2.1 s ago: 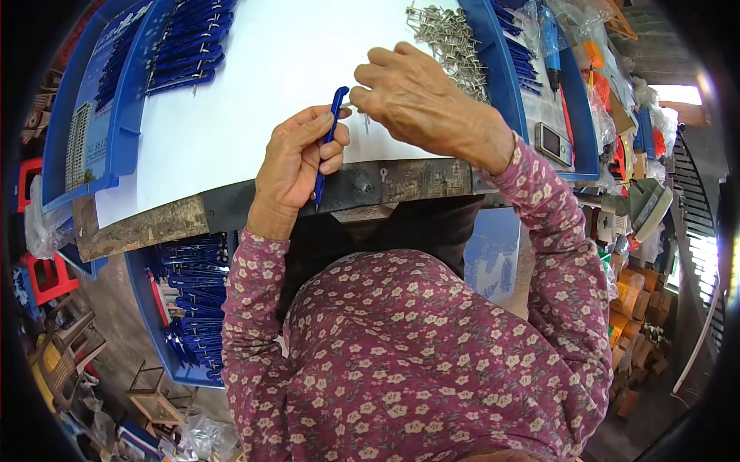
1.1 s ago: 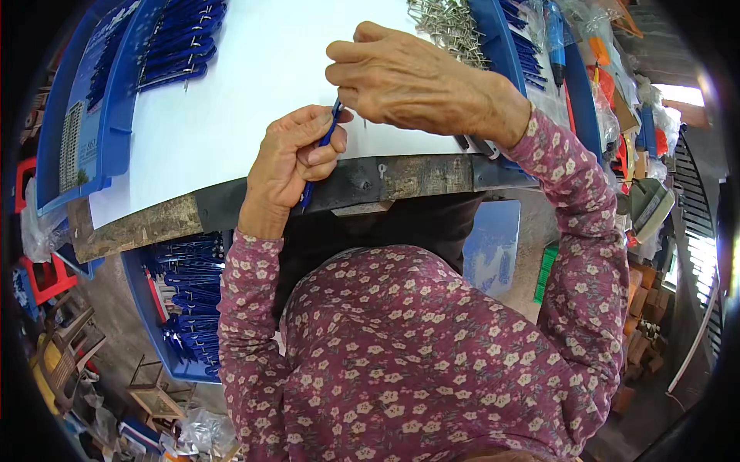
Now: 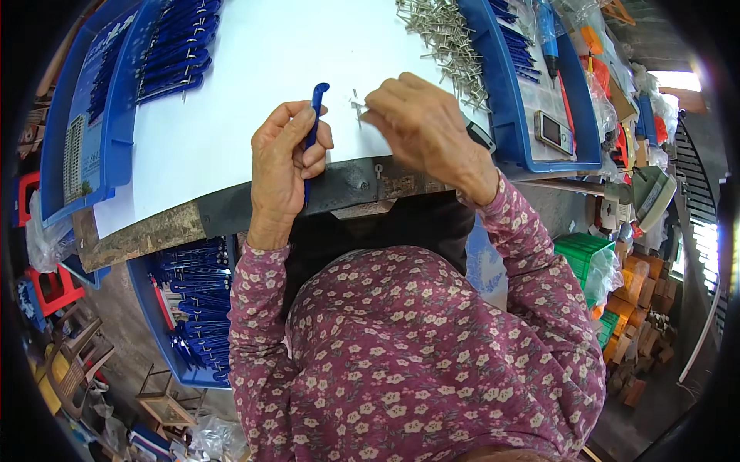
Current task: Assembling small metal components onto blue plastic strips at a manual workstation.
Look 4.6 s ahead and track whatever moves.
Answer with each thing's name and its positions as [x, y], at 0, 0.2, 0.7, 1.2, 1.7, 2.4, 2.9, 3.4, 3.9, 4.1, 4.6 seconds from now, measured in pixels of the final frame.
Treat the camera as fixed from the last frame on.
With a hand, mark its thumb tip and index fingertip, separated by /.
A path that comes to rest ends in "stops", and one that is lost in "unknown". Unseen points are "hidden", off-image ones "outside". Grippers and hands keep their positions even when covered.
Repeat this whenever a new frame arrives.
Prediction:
blue plastic strip with hooked end: [311, 139] [308, 138] [305, 135] [302, 135] [313, 131] [322, 121] [328, 121] stops
small metal pin with disc: [356, 105] [356, 105] [365, 98] [325, 108] [335, 110] [352, 114] [359, 126] [360, 134] [354, 131] stops
thin metal file: [361, 104] [391, 76] [412, 90] stops
left hand: [307, 108]/[321, 111] [300, 106]/[314, 110] [291, 105]/[310, 104] [284, 106]/[306, 104] [298, 105]/[316, 106] [326, 111]/[333, 110] [344, 125]/[342, 122] [345, 130]/[341, 130] [342, 125]/[340, 127] stops
right hand: [373, 116]/[383, 110] [390, 88]/[397, 83] [355, 105]/[371, 99] [341, 114]/[342, 119] [343, 112]/[336, 124] [355, 113]/[344, 123] [361, 124]/[350, 133] [359, 138]/[355, 136] [353, 144]/[355, 135] [355, 139]/[352, 126] [352, 138]/[346, 141]

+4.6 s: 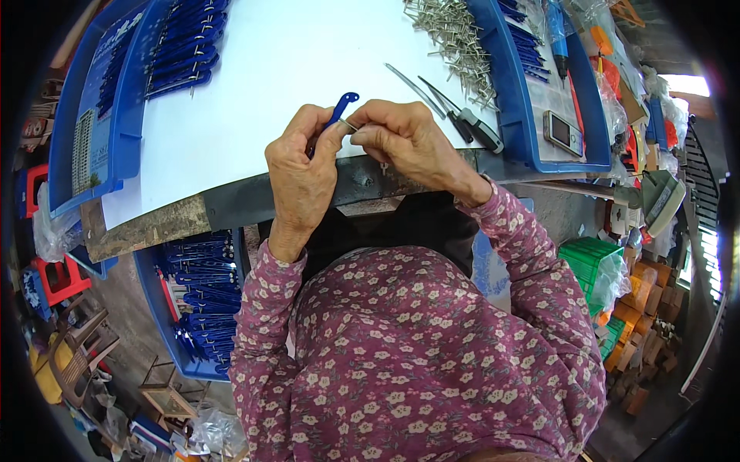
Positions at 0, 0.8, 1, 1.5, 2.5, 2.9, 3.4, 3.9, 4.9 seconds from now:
blue plastic strip with hooked end: [331, 121] [319, 117] [317, 111] [322, 107] [331, 112] [334, 114] [338, 117] [333, 111] [332, 108]
small metal pin with disc: [353, 127] [341, 120] [338, 117] [340, 114] [347, 120] [350, 121] [353, 126] [356, 123] [361, 116]
left hand: [343, 123]/[342, 123] [330, 114]/[331, 112] [328, 114]/[329, 115] [327, 111]/[332, 109] [339, 116]/[342, 119] [342, 118]/[344, 122] [344, 121]/[344, 124] [345, 115]/[343, 117] [348, 111]/[350, 112]
right hand: [355, 135]/[349, 138] [345, 123]/[336, 135] [341, 124]/[336, 136] [346, 118]/[345, 138] [351, 125]/[349, 139] [354, 126]/[350, 138] [354, 133]/[354, 132] [364, 137]/[362, 129] [372, 115]/[366, 125]

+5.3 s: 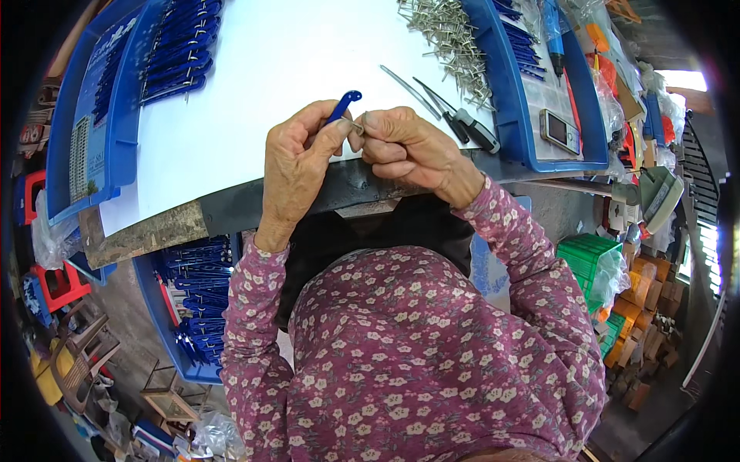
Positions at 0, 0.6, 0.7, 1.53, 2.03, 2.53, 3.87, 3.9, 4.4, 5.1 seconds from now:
blue plastic strip with hooked end: [333, 117] [326, 119] [324, 120] [327, 125] [322, 128] [321, 126] [309, 130] [309, 130] [315, 137] [316, 136]
small metal pin with disc: [358, 127] [349, 123] [349, 127] [349, 133] [347, 137] [344, 134] [336, 138] [336, 139] [335, 146] [341, 145]
left hand: [349, 121]/[353, 118] [339, 123]/[346, 121] [338, 126]/[345, 122] [339, 130]/[347, 131] [333, 133]/[340, 131] [332, 128]/[342, 130] [319, 135]/[329, 136] [320, 137]/[330, 138] [327, 140]/[335, 139] [328, 143]/[338, 141]
right hand: [367, 115]/[359, 144] [357, 128]/[355, 138] [362, 117]/[352, 146] [345, 147]/[355, 134] [355, 120]/[353, 155] [343, 143]/[359, 140] [345, 129]/[336, 161] [346, 129]/[336, 163] [336, 149]/[341, 155] [346, 128]/[341, 154]

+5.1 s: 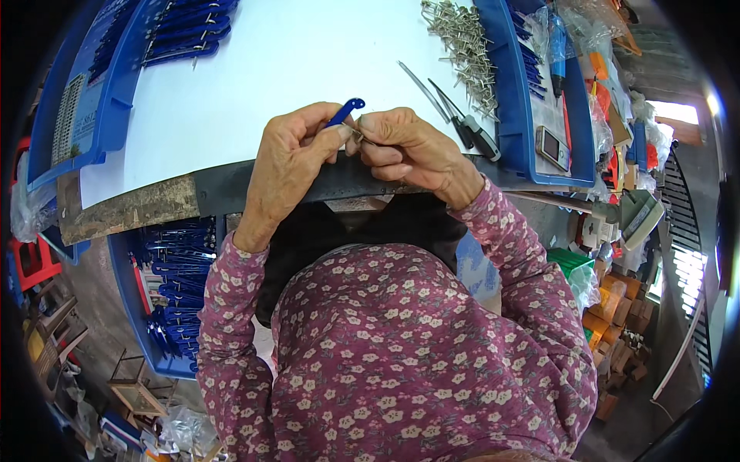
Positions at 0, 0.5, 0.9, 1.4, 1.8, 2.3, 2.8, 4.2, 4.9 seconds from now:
blue plastic strip with hooked end: [334, 120] [332, 120] [331, 118] [323, 116] [340, 130] [333, 134] [341, 136] [349, 131] [352, 133]
small metal pin with disc: [357, 133] [353, 129] [360, 124] [368, 122] [375, 114] [373, 122] [368, 127] [372, 138] [370, 139]
left hand: [347, 128]/[355, 129] [342, 125]/[349, 126] [342, 123]/[350, 125] [337, 119]/[346, 118] [349, 123]/[360, 123] [344, 115]/[364, 106] [356, 122]/[371, 113] [362, 137]/[369, 122] [361, 141]/[366, 121]
right hand: [366, 117]/[356, 142] [350, 133]/[357, 129] [353, 138]/[357, 116] [357, 137]/[365, 116] [365, 128]/[362, 109] [381, 129]/[362, 134] [376, 133]/[373, 143] [378, 143]/[367, 144] [371, 147]/[366, 150]

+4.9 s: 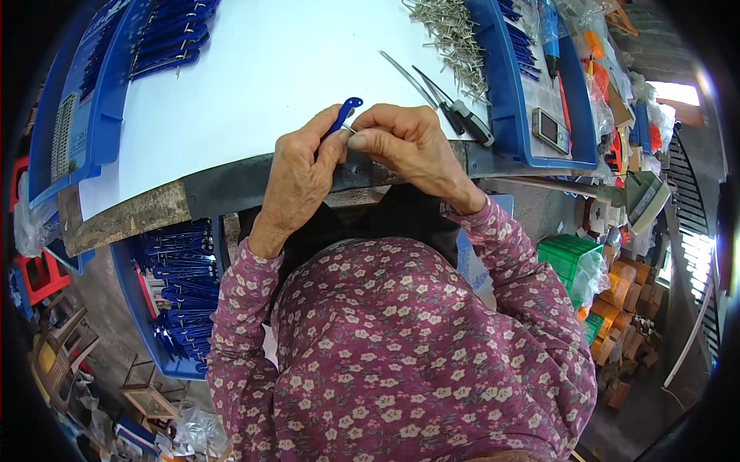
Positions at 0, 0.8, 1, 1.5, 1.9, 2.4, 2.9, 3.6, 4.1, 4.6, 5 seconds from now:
blue plastic strip with hooked end: [335, 126] [333, 119] [333, 120] [333, 121] [330, 124] [325, 117] [326, 124] [320, 120] [328, 111] [330, 118] [321, 126]
small metal pin with disc: [351, 131] [352, 130] [352, 130] [358, 137] [351, 135] [350, 128] [343, 135] [346, 132] [350, 120] [354, 125] [356, 96]
left hand: [345, 134]/[349, 113] [344, 123]/[348, 122] [344, 123]/[349, 126] [341, 126]/[347, 136] [340, 128]/[347, 126] [335, 124]/[339, 125] [333, 130]/[339, 120] [327, 126]/[336, 119] [340, 115]/[347, 109] [341, 122]/[350, 107] [332, 99]/[342, 74]
right hand: [352, 139]/[349, 143] [362, 153]/[359, 134] [356, 149]/[363, 133] [368, 126]/[356, 149] [364, 125]/[349, 147] [346, 146]/[344, 126] [353, 129]/[338, 153] [358, 111]/[351, 148] [347, 130]/[347, 121] [369, 120]/[353, 150] [359, 105]/[358, 101]

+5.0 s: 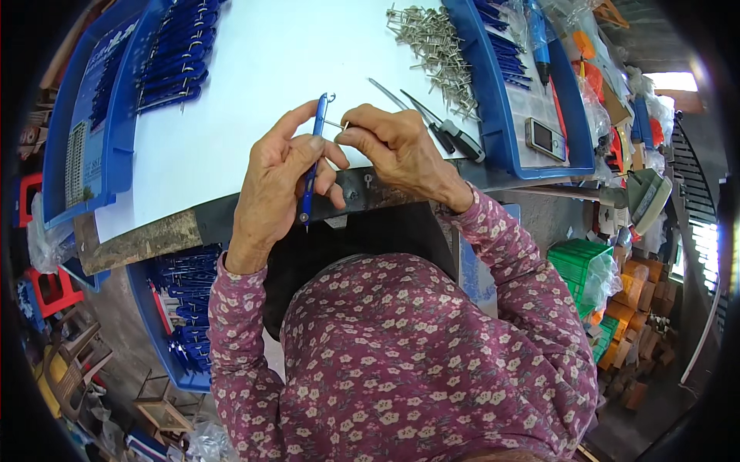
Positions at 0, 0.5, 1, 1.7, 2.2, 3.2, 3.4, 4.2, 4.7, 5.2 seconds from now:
blue plastic strip with hooked end: [313, 158] [311, 77] [303, 75] [302, 85] [321, 102] [314, 101] [321, 104] [344, 132] [314, 129] [316, 135]
small metal pin with disc: [345, 127] [339, 105] [333, 75] [343, 66] [342, 86] [345, 90] [366, 64] [372, 109] [338, 110] [341, 119]
left hand: [320, 134]/[330, 107] [291, 75]/[328, 85] [315, 47]/[308, 90] [310, 82]/[317, 75] [329, 106]/[327, 85] [281, 74]/[298, 52] [303, 81]/[310, 29] [353, 111]/[358, 108] [315, 110]/[328, 107] [331, 118]/[342, 105]
right hand: [347, 136]/[347, 131] [341, 125]/[350, 121] [336, 88]/[330, 87] [342, 83]/[339, 63] [336, 99]/[320, 86] [341, 114]/[361, 100] [365, 90]/[383, 85] [472, 105]/[463, 96] [501, 86]/[506, 81] [519, 85]/[523, 71]

